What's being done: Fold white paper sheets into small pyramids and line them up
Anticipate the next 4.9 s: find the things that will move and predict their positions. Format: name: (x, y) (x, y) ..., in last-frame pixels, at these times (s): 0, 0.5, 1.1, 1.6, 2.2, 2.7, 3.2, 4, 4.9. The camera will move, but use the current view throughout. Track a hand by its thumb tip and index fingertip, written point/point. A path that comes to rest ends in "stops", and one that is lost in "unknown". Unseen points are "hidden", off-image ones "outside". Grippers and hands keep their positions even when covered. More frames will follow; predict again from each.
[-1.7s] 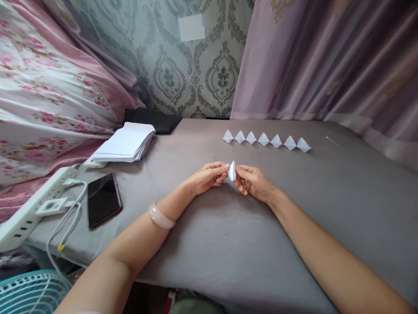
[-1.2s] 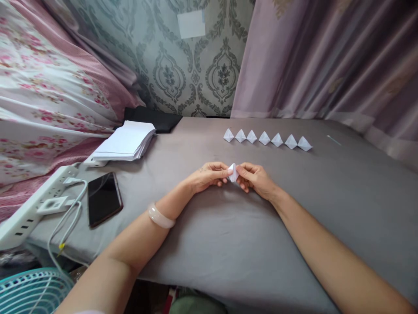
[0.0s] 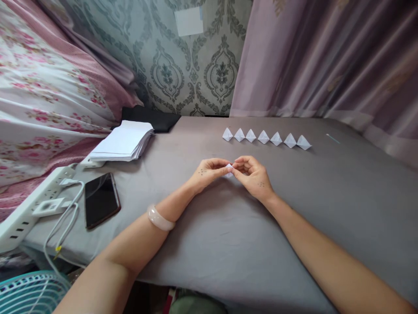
folded white paper pyramid: (229, 167) (226, 169) (227, 176) stops
left hand: (233, 170)/(232, 165) (228, 162)/(225, 164) (229, 173)/(226, 174) (231, 174)/(228, 174) (231, 175)/(227, 174) (224, 180)/(227, 175) (226, 177)/(227, 178) (226, 172)/(226, 175) (226, 172)/(223, 175)
right hand: (230, 169)/(237, 163) (229, 165)/(224, 172) (225, 177)/(231, 187) (232, 168)/(231, 173) (231, 171)/(235, 167) (232, 172)/(231, 171) (236, 178)/(230, 178) (234, 174)/(231, 176) (231, 172)/(236, 178)

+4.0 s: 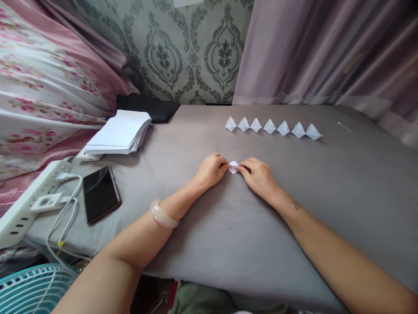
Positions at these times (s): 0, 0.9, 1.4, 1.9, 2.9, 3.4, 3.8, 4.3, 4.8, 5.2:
folded white paper pyramid: (233, 167) (234, 167) (233, 168) (234, 168) (232, 167) (234, 161) (233, 154) stops
left hand: (230, 165)/(230, 168) (230, 165)/(227, 168) (232, 165)/(224, 167) (233, 166)/(224, 167) (231, 167)/(227, 165) (237, 159)/(233, 162) (237, 153)/(235, 154) (236, 155)/(233, 156) (236, 158)/(230, 158) (234, 158)/(233, 157)

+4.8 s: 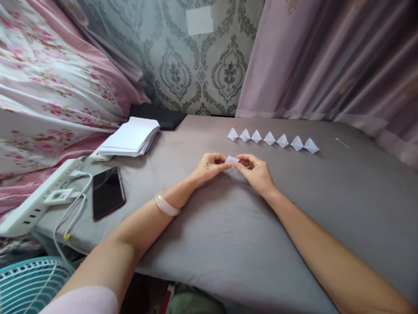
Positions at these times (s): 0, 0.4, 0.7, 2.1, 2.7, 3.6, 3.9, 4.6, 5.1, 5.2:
folded white paper pyramid: (233, 161) (234, 163) (233, 165) (232, 170) (232, 170) (232, 170) (232, 170) (231, 170) (236, 169) (237, 166)
left hand: (235, 166)/(230, 165) (233, 166)/(233, 165) (232, 166)/(231, 167) (229, 171)/(229, 174) (230, 171)/(227, 173) (228, 172)/(227, 170) (228, 172)/(224, 170) (232, 173)/(226, 174) (236, 172)/(230, 171) (238, 172)/(231, 169)
right hand: (234, 163)/(236, 160) (238, 163)/(238, 163) (238, 167)/(235, 167) (236, 170)/(234, 174) (234, 170)/(238, 174) (232, 174)/(242, 173) (234, 172)/(242, 171) (237, 177)/(230, 172) (238, 171)/(237, 170) (239, 169)/(241, 165)

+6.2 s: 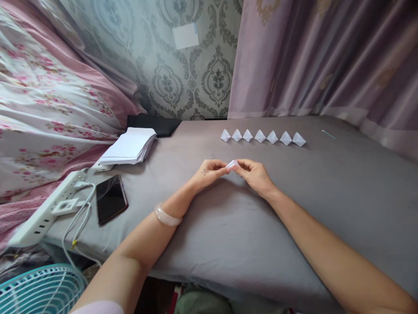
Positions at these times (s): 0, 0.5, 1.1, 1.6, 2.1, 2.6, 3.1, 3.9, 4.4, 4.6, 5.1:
folded white paper pyramid: (233, 165) (233, 167) (233, 168) (233, 164) (232, 167) (231, 172) (230, 174) (230, 172) stops
left hand: (233, 170)/(231, 171) (236, 170)/(228, 175) (233, 168)/(232, 178) (233, 164)/(227, 175) (232, 169)/(233, 167) (228, 171)/(232, 170) (230, 169)/(232, 170) (223, 167)/(227, 167) (217, 169)/(227, 169) (216, 168)/(226, 170) (222, 167)/(223, 172)
right hand: (232, 166)/(231, 164) (231, 166)/(234, 171) (233, 167)/(232, 172) (232, 164)/(236, 178) (233, 171)/(237, 178) (232, 176)/(231, 171) (232, 171)/(229, 172) (236, 171)/(235, 171) (242, 172)/(233, 172) (242, 171)/(233, 171) (242, 174)/(233, 175)

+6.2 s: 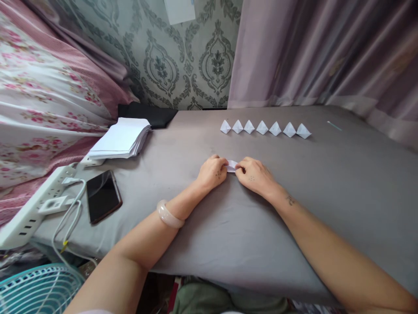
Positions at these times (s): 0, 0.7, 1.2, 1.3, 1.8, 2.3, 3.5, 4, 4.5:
folded white paper pyramid: (232, 167) (223, 157) (221, 159) (220, 158) (228, 161) (230, 162) (220, 160) (222, 165) (242, 181)
left hand: (222, 167)/(228, 166) (223, 152)/(219, 145) (222, 152)/(221, 155) (221, 152)/(221, 156) (229, 154)/(227, 157) (233, 157)/(232, 158) (222, 152)/(221, 155) (220, 155)/(222, 156) (240, 173)/(243, 172)
right hand: (240, 169)/(235, 171) (230, 171)/(224, 166) (226, 172)/(223, 171) (226, 172)/(223, 170) (227, 168)/(228, 171) (229, 165)/(229, 170) (224, 173)/(222, 174) (230, 176)/(229, 178) (252, 198)/(252, 198)

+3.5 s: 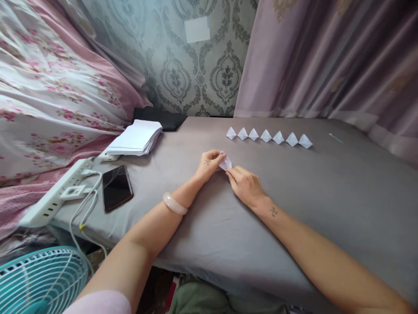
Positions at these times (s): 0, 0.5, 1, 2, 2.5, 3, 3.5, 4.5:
folded white paper pyramid: (225, 162) (227, 167) (246, 182) outside outside outside (222, 139) (220, 131)
left hand: (229, 154)/(227, 158) (226, 157)/(228, 158) (244, 174)/(247, 174) (232, 166)/(236, 171) (238, 173)/(238, 177) (239, 172)/(240, 176) (225, 156)/(225, 160) (226, 158)/(228, 161)
right hand: (229, 174)/(227, 176) (235, 177)/(233, 179) (254, 198)/(254, 199) outside outside (389, 263)/(378, 270) (227, 144)/(224, 146) (221, 137)/(223, 135)

